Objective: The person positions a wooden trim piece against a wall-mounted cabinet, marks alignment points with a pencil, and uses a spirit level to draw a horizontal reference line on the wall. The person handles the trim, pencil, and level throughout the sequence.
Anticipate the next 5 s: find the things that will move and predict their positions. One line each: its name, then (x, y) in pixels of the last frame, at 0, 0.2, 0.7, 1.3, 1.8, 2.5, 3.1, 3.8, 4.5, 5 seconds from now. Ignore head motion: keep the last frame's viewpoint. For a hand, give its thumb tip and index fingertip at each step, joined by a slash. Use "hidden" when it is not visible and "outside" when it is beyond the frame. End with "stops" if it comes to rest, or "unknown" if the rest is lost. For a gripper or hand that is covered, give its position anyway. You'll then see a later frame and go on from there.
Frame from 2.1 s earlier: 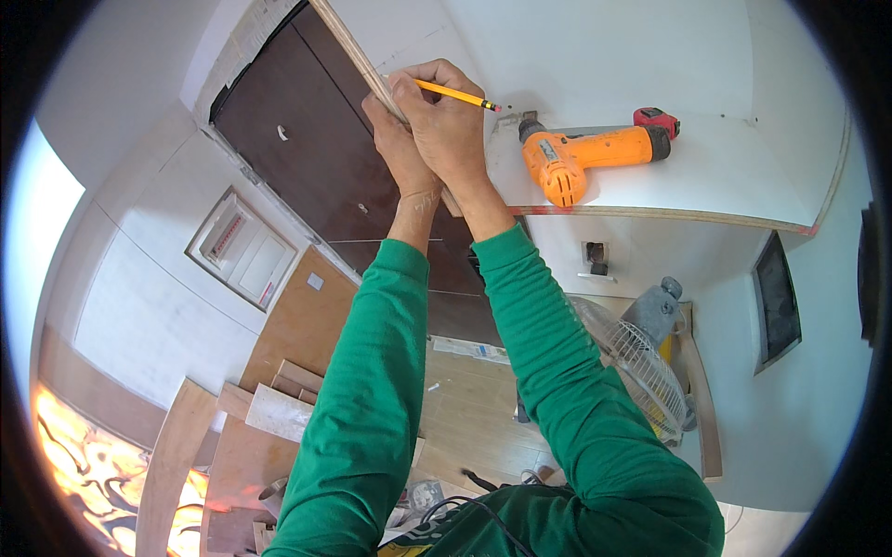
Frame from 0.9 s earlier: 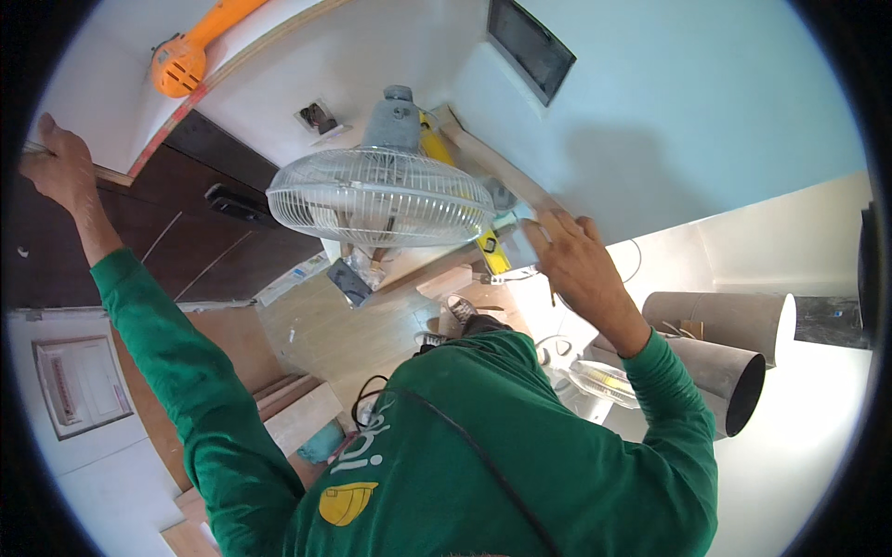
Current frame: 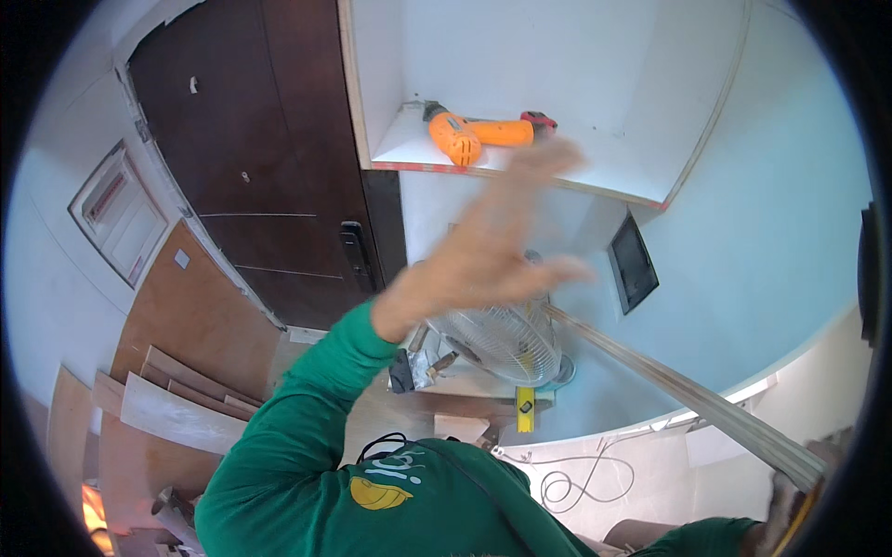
yellow pencil: hidden hidden hidden (283, 433) (423, 121) (344, 176) (244, 195) (289, 188) (280, 177) (291, 174)
plywood trim strip: hidden hidden (717, 35) (298, 118) (458, 11) (492, 46) (508, 21) (507, 38) (517, 30) (518, 36)
left hand: (568, 262)/(558, 147) (700, 386)/(786, 278) (496, 56)/(445, 17) (413, 42)/(386, 39) (445, 49)/(381, 37) (434, 28)/(376, 23) (432, 30)/(383, 22) (431, 33)/(377, 22) (434, 28)/(382, 24) (435, 26)/(382, 22)

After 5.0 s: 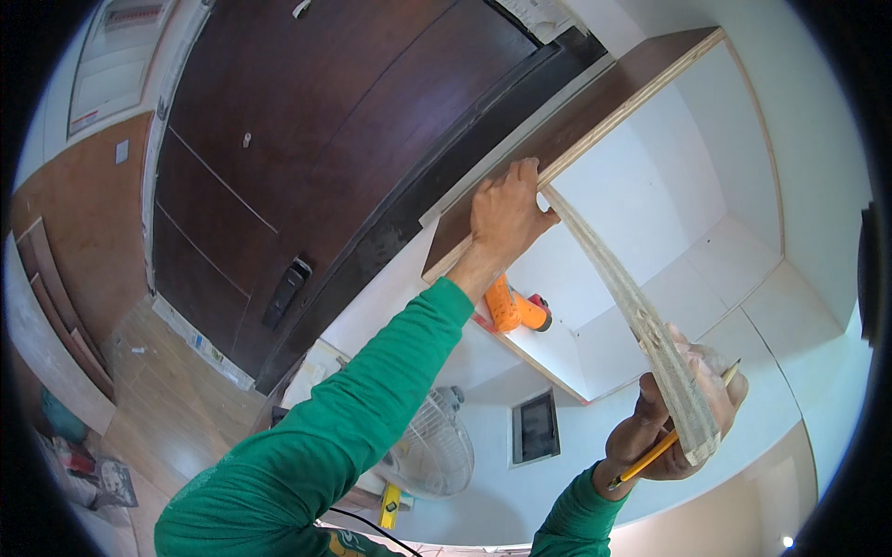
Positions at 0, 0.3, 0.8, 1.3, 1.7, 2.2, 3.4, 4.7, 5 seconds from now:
yellow pencil: (663, 444) (651, 451) (645, 454) (647, 449) (650, 452) (640, 456) (553, 248) (587, 342) (611, 416)
plywood trim strip: (634, 304) (619, 306) (615, 305) (617, 303) (619, 308) (619, 315) outside (415, 226) (475, 315)
left hand: (559, 208)/(531, 166) (559, 209)/(531, 165) (551, 208)/(530, 165) (556, 209)/(529, 163) (556, 210)/(531, 165) (553, 206)/(529, 169) (515, 184)/(497, 181) (567, 210)/(576, 174) (547, 285)/(559, 257)
right hand: (645, 376)/(691, 365) (658, 373)/(666, 371) (659, 374)/(666, 367) (659, 375)/(671, 365) (649, 373)/(673, 364) (669, 389)/(672, 349) (560, 214)/(541, 205) (594, 353)/(589, 331) (614, 426)/(604, 404)

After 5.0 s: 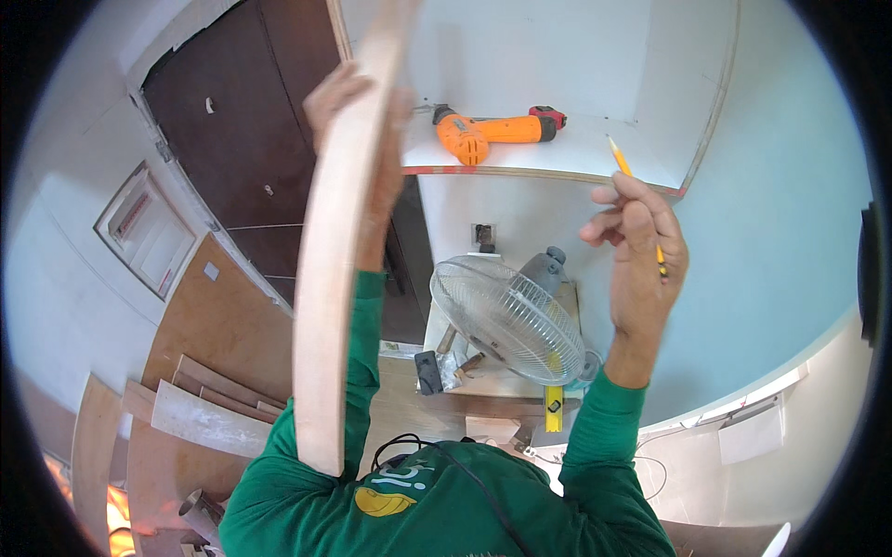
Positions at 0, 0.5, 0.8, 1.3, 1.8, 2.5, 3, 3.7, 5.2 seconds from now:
yellow pencil: (631, 188) (642, 276) (688, 326) (736, 320) outside outside outside outside hidden
plywood trim strip: (346, 181) (592, 238) (687, 258) (712, 112) outside outside outside hidden hidden
left hand: (417, 99)/(373, 76) (584, 119)/(607, 97) (708, 146)/(732, 133) outside unknown
right hand: (640, 201)/(615, 175) (637, 292)/(627, 241) (653, 323)/(678, 290) (820, 308)/(730, 199) outside outside outside outside outside

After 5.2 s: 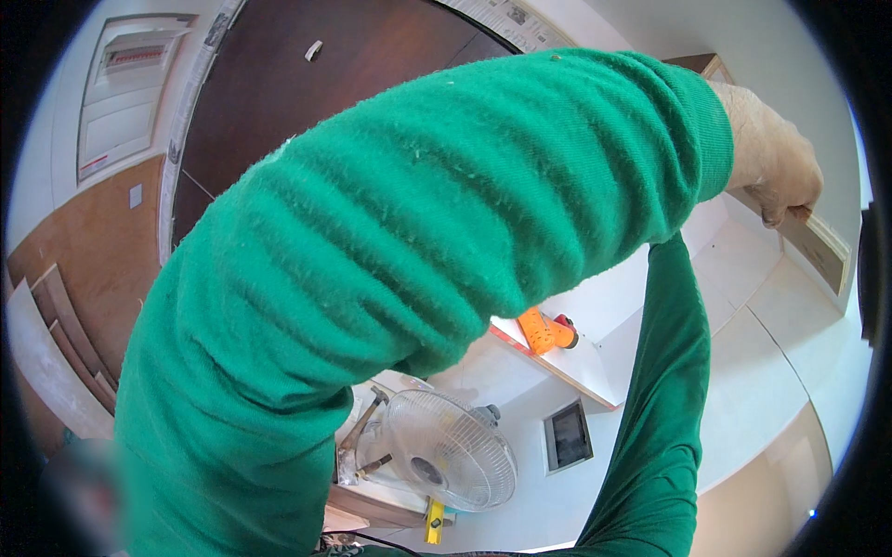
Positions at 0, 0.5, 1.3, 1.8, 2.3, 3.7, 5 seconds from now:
yellow pencil: hidden hidden hidden hidden hidden (619, 521) (487, 474)
plywood trim strip: (794, 230) (766, 187) hidden hidden hidden (681, 465) (497, 466)
left hand: (773, 225)/(785, 219) (723, 176)/(735, 169) (669, 146)/(681, 129) (665, 141)/(669, 118) (662, 141)/(664, 121) (678, 422)/(682, 394) (373, 490)/(365, 472)
right hand: (645, 143)/(650, 131) (639, 143)/(644, 136) (635, 137)/(641, 131) (664, 187)/(653, 176) (668, 166)/(656, 157) (597, 521)/(615, 507) (475, 479)/(476, 479)

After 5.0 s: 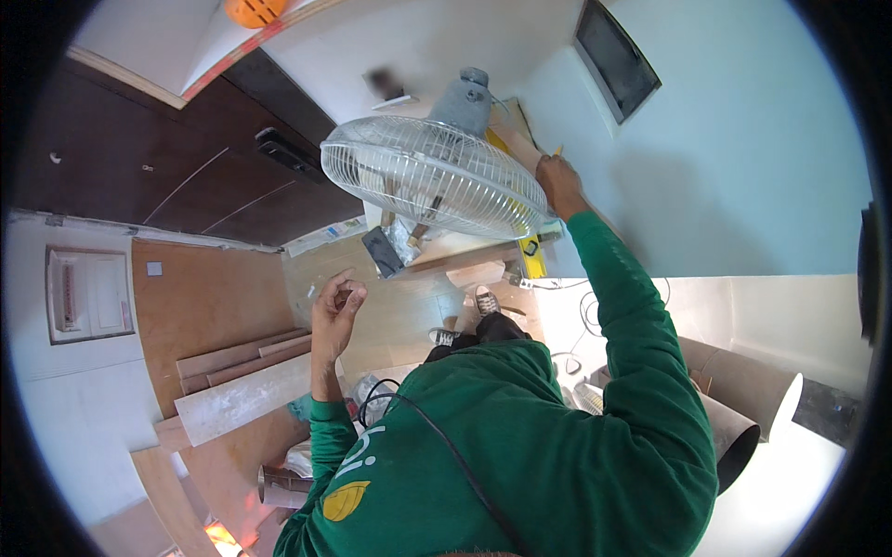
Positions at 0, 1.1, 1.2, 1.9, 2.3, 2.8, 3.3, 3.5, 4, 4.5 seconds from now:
yellow pencil: (559, 155) hidden hidden (565, 297) hidden hidden hidden hidden (582, 472) outside
yellow spirit level: (519, 216) (511, 186) (513, 184) (523, 251) (516, 257) (511, 272) (536, 305) (559, 330) (542, 273) (113, 277)
left hand: (363, 291)/(354, 271) (421, 315)/(419, 296) (424, 316)/(423, 297) (493, 326)/(499, 304) (537, 271)/(537, 279) (530, 282)/(528, 290) (561, 321)/(553, 322) (575, 384)/(566, 370) (519, 408)/(560, 314) (111, 360)/(51, 288)
right hand: (545, 170)/(549, 168) (522, 270)/(542, 252) (523, 271)/(542, 254) (536, 324)/(548, 312) (524, 337)/(525, 335) (538, 288)/(526, 288) (549, 294)/(530, 304) (551, 338)/(554, 335) (556, 432)/(571, 388) (387, 120)/(306, 15)

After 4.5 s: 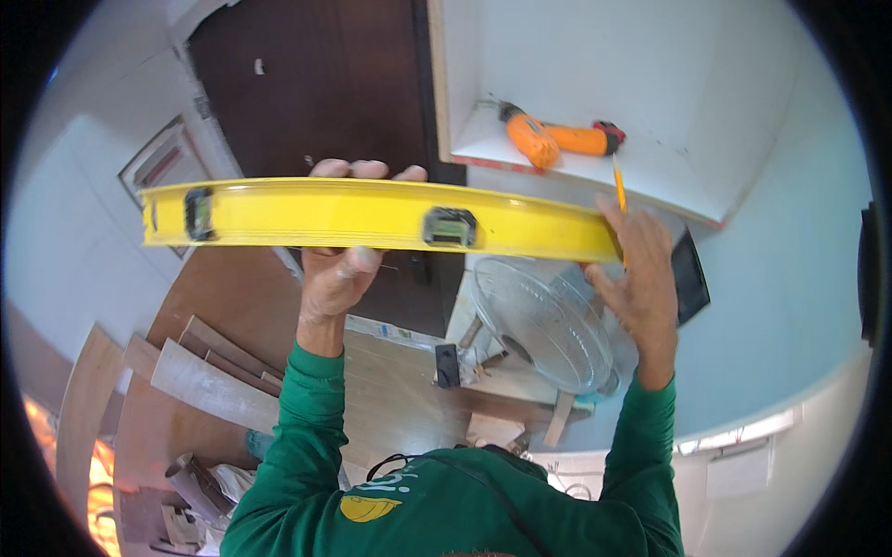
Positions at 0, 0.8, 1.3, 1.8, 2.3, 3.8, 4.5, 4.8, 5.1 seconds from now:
yellow pencil: (619, 188) outside outside outside hidden hidden hidden hidden hidden
yellow spirit level: (397, 216) outside outside (394, 20) (378, 6) (355, 1) (350, 3) stops
left hand: (373, 255)/(345, 157) outside outside (392, 29)/(362, 18) (422, 35)/outside (396, 35)/outside stops
right hand: (592, 270)/(603, 203) outside (490, 8)/outside (476, 25)/outside (471, 22)/(475, 2) stops

